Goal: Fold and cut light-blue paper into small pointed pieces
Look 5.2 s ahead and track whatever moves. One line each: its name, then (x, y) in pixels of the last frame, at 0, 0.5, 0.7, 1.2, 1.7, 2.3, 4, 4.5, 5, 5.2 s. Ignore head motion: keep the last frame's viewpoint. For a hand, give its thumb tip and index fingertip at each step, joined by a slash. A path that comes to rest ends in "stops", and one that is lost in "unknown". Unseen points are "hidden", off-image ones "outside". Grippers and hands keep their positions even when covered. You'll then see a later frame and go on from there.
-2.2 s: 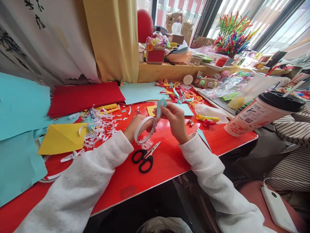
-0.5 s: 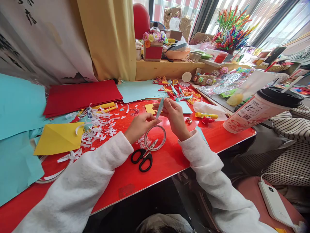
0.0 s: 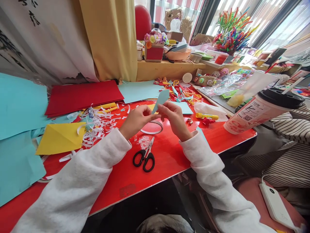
white tape roll: (151, 127) (151, 126) (146, 122) (137, 114) (142, 126) (140, 139) (148, 145) (143, 144) (143, 142) (143, 139)
black-handled scissors: (146, 157) (146, 157) (146, 157) (163, 152) (177, 149) (185, 161) hidden (177, 147) (178, 107) (177, 101)
folded light-blue pointed paper piece: (161, 100) (154, 89) (147, 81) (138, 62) (149, 77) (162, 97) (165, 105) (159, 99) (169, 103) (167, 97)
left hand: (161, 115)/(151, 117) (157, 106)/(157, 109) (150, 99)/(150, 100) (142, 87)/(143, 87) (149, 95)/(151, 98) (158, 116)/(157, 115) (165, 122)/(161, 123) (160, 114)/(158, 117) (162, 116)/(162, 118) (159, 117)/(160, 114)
right hand: (164, 102)/(161, 110) (175, 96)/(169, 99) (141, 141)/(151, 144) (171, 156)/(169, 150) (176, 161)/(168, 143) (192, 192)/(167, 149) unknown

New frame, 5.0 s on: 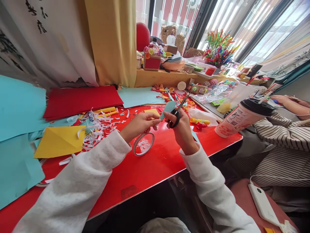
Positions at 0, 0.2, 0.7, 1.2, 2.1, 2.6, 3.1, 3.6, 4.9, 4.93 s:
black-handled scissors: (176, 113) (176, 108) (178, 99) (154, 107) (143, 115) (144, 114) (149, 112) (153, 113) (134, 129) (134, 129)
folded light-blue pointed paper piece: (168, 109) (167, 103) (168, 94) (146, 107) (131, 122) (128, 116) (133, 115) (130, 112) (106, 112) (106, 112)
left hand: (162, 120)/(162, 122) (159, 121)/(159, 119) (142, 113)/(142, 113) (110, 116)/(111, 112) (128, 115)/(132, 110) (133, 118)/(130, 118) (131, 118)/(133, 109) (134, 118)/(131, 115) (113, 112)/(114, 115) (112, 112)/(114, 115)
right hand: (168, 111)/(170, 110) (167, 105)/(170, 103) (166, 97)/(171, 93) (145, 108)/(149, 107) (133, 121)/(135, 114) (137, 117)/(138, 110) (142, 113)/(142, 109) (145, 112)/(147, 110) (128, 132)/(125, 131) (128, 132)/(125, 131)

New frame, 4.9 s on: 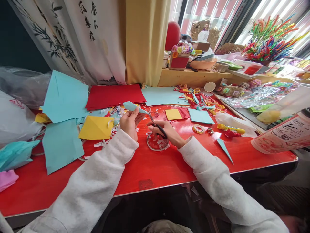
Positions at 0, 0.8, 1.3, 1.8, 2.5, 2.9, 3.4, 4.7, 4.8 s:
folded light-blue pointed paper piece: (133, 107) (133, 107) (134, 107) (134, 106) (135, 107) (134, 106) (132, 99) stops
left hand: (139, 107)/(139, 111) (140, 109)/(139, 111) (140, 108)/(139, 111) (141, 109)/(139, 112) (140, 110)/(139, 112) (140, 109)/(139, 110) (137, 102)/(136, 102) (145, 106)/(141, 105) (145, 106)/(141, 106)
right hand: (150, 128)/(147, 126) (150, 128)/(148, 126) (149, 130)/(148, 131) (149, 131)/(152, 136) (149, 132)/(157, 137) (148, 132)/(157, 136) (150, 126)/(156, 131) stops

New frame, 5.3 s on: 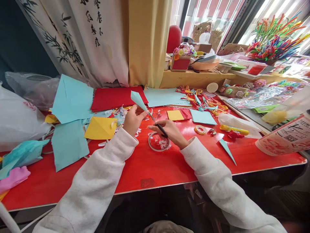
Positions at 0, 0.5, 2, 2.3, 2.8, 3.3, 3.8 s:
black-handled scissors: (157, 125) (157, 125) (175, 112) (170, 114) (163, 119) (165, 118) (168, 117)
folded light-blue pointed paper piece: (139, 101) (138, 101) (163, 113) (155, 120) (151, 119) (152, 117) (156, 115)
left hand: (149, 111)/(146, 109) (150, 112)/(147, 109) (155, 124)/(155, 123) (152, 120)/(152, 120) (150, 117)/(150, 118) (151, 116)/(151, 117) (153, 115)/(150, 108)
right hand: (152, 128)/(161, 134) (152, 128)/(161, 136) (167, 112)/(167, 107) (164, 115)/(163, 111) (158, 121)/(157, 122) (158, 118)/(160, 118) (162, 117)/(163, 119)

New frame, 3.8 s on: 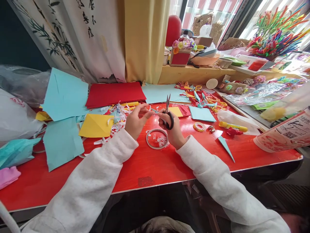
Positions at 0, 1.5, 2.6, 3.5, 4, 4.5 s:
black-handled scissors: (167, 114) (163, 117) (157, 119) stops
left hand: (151, 112)/(147, 105) (148, 109)/(151, 115) (148, 119)/(147, 119) (147, 116)/(146, 117) (146, 114)/(147, 116) (146, 122)/(147, 120)
right hand: (160, 114)/(162, 116) (157, 116)/(159, 123) (163, 122)/(158, 109) (162, 121)/(157, 107) (163, 121)/(158, 109) (163, 121)/(157, 111)

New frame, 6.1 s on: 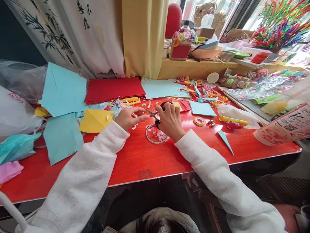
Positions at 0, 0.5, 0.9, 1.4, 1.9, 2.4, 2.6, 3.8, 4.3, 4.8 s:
black-handled scissors: (155, 115) (154, 116) (152, 114) (158, 113) (166, 110) (167, 108) (165, 110) (162, 124) (161, 126) (160, 125)
left hand: (147, 116)/(148, 114) (149, 114)/(146, 117) (146, 109)/(145, 112) (128, 99)/(129, 99) (134, 107)/(133, 112) (134, 108)/(134, 112) (134, 107)/(130, 118) (131, 109)/(136, 107) (130, 110)/(133, 110) (131, 110)/(133, 111)
right hand: (163, 117)/(157, 108) (161, 117)/(155, 108) (159, 118)/(155, 107) (156, 118)/(159, 105) (186, 106)/(149, 106) (186, 101)/(151, 104) (183, 102)/(148, 107) (187, 110)/(143, 135) (185, 113)/(144, 134) (180, 114)/(149, 131)

